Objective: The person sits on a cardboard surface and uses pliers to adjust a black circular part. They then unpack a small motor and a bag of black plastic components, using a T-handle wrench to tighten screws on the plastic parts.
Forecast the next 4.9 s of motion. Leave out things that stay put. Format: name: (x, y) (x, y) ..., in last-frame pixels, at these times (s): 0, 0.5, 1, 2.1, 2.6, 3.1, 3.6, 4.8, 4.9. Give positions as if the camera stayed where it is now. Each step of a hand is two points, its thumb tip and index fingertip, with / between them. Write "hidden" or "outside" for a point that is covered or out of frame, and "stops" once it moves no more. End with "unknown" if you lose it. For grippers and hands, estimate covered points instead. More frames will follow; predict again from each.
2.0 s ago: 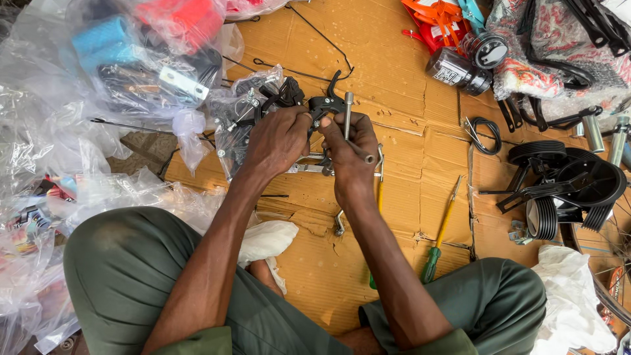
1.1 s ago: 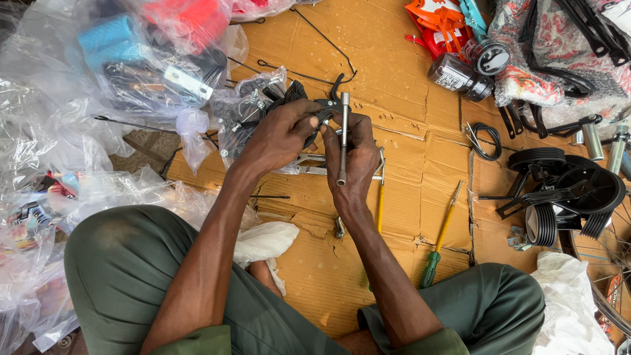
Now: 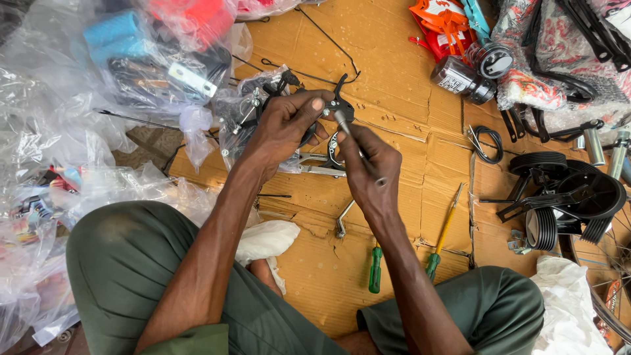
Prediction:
metal Y-shaped socket wrench: (359, 151) (352, 153) (359, 158) (349, 152) (351, 155) (357, 156) (356, 163) (341, 148) (333, 148)
black bicycle brake caliper: (306, 112) (306, 113) (305, 112) (299, 113) (298, 112) (300, 111) (303, 100) (327, 114) (327, 117)
left hand: (324, 101)/(335, 100) (325, 105)/(335, 105) (327, 112)/(338, 109) (320, 107)/(329, 107) (322, 109)/(330, 109) (323, 110)/(334, 107) (324, 100)/(334, 87) (311, 83)/(305, 82) (322, 92)/(323, 85)
right hand: (341, 134)/(342, 126) (333, 139)/(339, 125) (353, 128)/(345, 145) (330, 144)/(334, 131) (326, 145)/(333, 130) (338, 128)/(330, 148) (356, 128)/(332, 143) (311, 128)/(316, 126) (305, 129)/(306, 117)

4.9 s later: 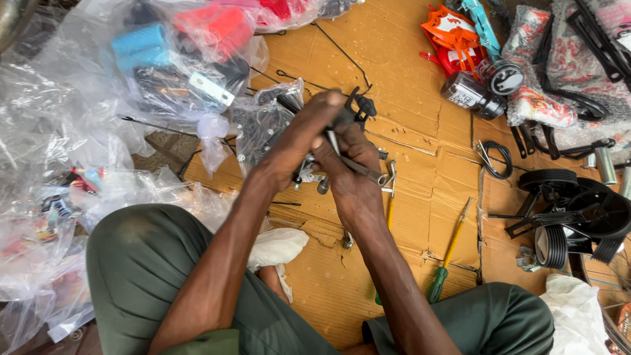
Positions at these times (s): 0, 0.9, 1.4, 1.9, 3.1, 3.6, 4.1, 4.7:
metal Y-shaped socket wrench: (341, 159) (341, 198) (338, 196) (352, 197) (336, 208) (328, 237) stops
black bicycle brake caliper: (335, 128) (320, 130) (318, 133) (317, 138) (289, 116) (293, 124) (294, 129) (300, 135)
left hand: (332, 105)/(332, 97) (328, 114)/(338, 114) (329, 105)/(335, 122) (345, 130)/(341, 122) (321, 87)/(308, 97) (334, 100)/(312, 106) (338, 108)/(309, 111) (340, 114)/(317, 116)
right hand: (314, 140)/(315, 128) (331, 171)/(309, 180) (313, 178)/(303, 190) (331, 177)/(314, 189) (329, 221)/(317, 190) (303, 209)/(301, 188) (300, 164)/(296, 173) (305, 173)/(308, 162)

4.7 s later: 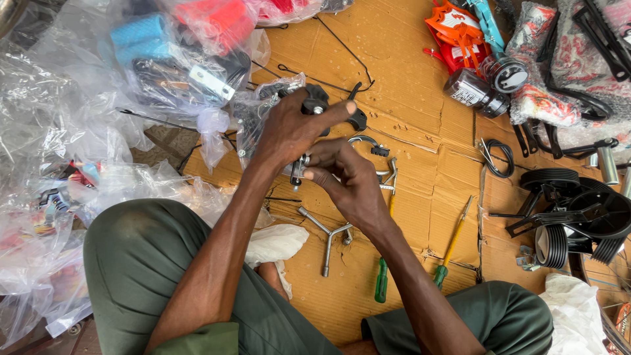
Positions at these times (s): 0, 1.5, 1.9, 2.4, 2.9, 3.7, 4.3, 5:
black bicycle brake caliper: (306, 130) (310, 133) (310, 130) (309, 130) (310, 127) (381, 138) (465, 117) (456, 115)
left hand: (347, 110)/(322, 112) (338, 97)/(320, 135) (335, 97)/(318, 136) (340, 97)/(314, 139) (338, 93)/(333, 102) (344, 116)/(338, 106) (324, 107)/(317, 107) (320, 118)/(314, 118)
right hand: (310, 169)/(313, 158) (307, 159)/(312, 147) (308, 157)/(315, 147) (306, 158)/(317, 149) (298, 178)/(317, 140) (382, 144)/(379, 137) (480, 125)/(475, 122) (439, 121)/(445, 113)

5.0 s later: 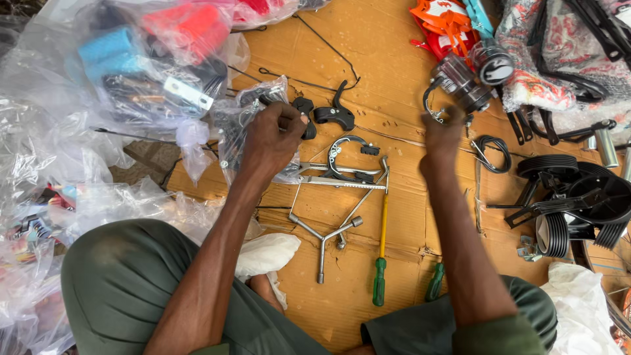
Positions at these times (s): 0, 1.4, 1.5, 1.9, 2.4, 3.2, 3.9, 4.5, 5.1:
metal Y-shaped socket wrench: (323, 239) (323, 239) (323, 239) (323, 239) (350, 168) (342, 165) (329, 176) (332, 182) (307, 177)
black bicycle brake caliper: (347, 155) (338, 141) (323, 123) (265, 87) (230, 93) (245, 96) (233, 109) (260, 113) (284, 139)
left hand: (304, 122)/(298, 122) (315, 110)/(339, 140) (299, 94)/(332, 115) (227, 79)/(280, 68) (310, 102)/(228, 68) (302, 102)/(225, 71) (274, 118)/(228, 72) (260, 84)/(274, 97) (271, 81)/(304, 115)
right hand: (427, 115)/(432, 106) (357, 107)/(350, 110) (360, 136)/(355, 131) (329, 244)/(310, 238) (337, 155)/(339, 143) (333, 147)/(326, 140) (309, 160)/(306, 152) (311, 168)/(301, 159) (286, 171)/(291, 153)

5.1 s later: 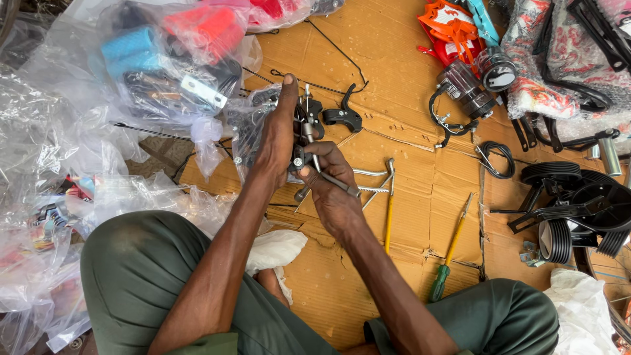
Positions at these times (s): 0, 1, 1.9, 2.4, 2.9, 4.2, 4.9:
metal Y-shaped socket wrench: (318, 173) (363, 163) (345, 151) (356, 166) (359, 170) (360, 173) (357, 167)
black bicycle brake caliper: (300, 133) (328, 130) (332, 102) (312, 96) (329, 106) (329, 107) (334, 112)
left hand: (286, 78)/(316, 113) (324, 105)/(334, 112) (313, 93)/(341, 108) (304, 86)/(328, 80) (330, 110)/(348, 99) (328, 110)/(346, 104) (336, 118)/(354, 113)
right hand: (297, 167)/(303, 150) (338, 145)/(340, 139) (325, 136)/(330, 132) (340, 137)/(339, 127) (363, 139)/(346, 132) (356, 145)/(342, 143) (349, 143)/(353, 134)

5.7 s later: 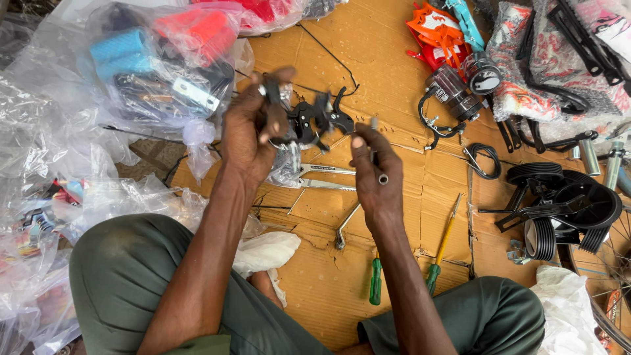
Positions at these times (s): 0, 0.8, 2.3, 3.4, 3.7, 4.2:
metal Y-shaped socket wrench: (373, 160) (348, 159) (344, 166) (341, 153) (340, 157) (345, 148)
black bicycle brake caliper: (294, 113) (320, 112) (305, 133) (308, 131) (307, 141) (309, 142)
left hand: (256, 84)/(280, 83) (334, 114)/(315, 119) (317, 113)/(320, 132) (313, 117)/(316, 133) (310, 117)/(325, 128) (315, 121)/(334, 124)
right hand: (356, 134)/(355, 122) (327, 135)/(321, 141) (334, 139)/(333, 142) (315, 145)/(326, 124) (323, 140)/(323, 122) (330, 136)/(327, 122)

